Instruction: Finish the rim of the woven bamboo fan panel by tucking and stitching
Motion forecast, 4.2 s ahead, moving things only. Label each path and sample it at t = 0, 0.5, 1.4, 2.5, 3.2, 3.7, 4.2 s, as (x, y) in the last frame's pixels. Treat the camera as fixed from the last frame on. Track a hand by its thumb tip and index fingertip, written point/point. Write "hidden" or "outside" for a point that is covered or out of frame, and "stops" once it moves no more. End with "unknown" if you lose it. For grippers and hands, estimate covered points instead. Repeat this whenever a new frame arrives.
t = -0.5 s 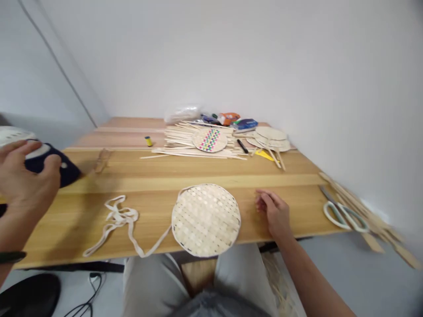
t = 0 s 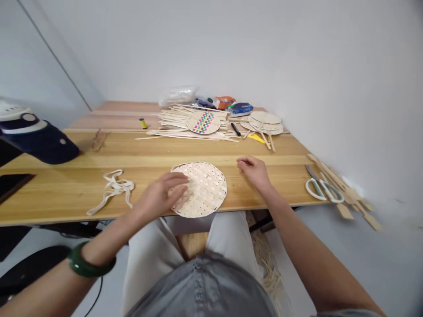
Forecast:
left hand: (185, 188)/(188, 184) (193, 201)/(197, 194) (191, 196)/(196, 195) stops
right hand: (237, 161)/(236, 162) (214, 155)/(215, 151) (231, 148)/(231, 147) (230, 152)/(234, 148) (231, 152)/(235, 147) (235, 146)/(234, 148) unknown

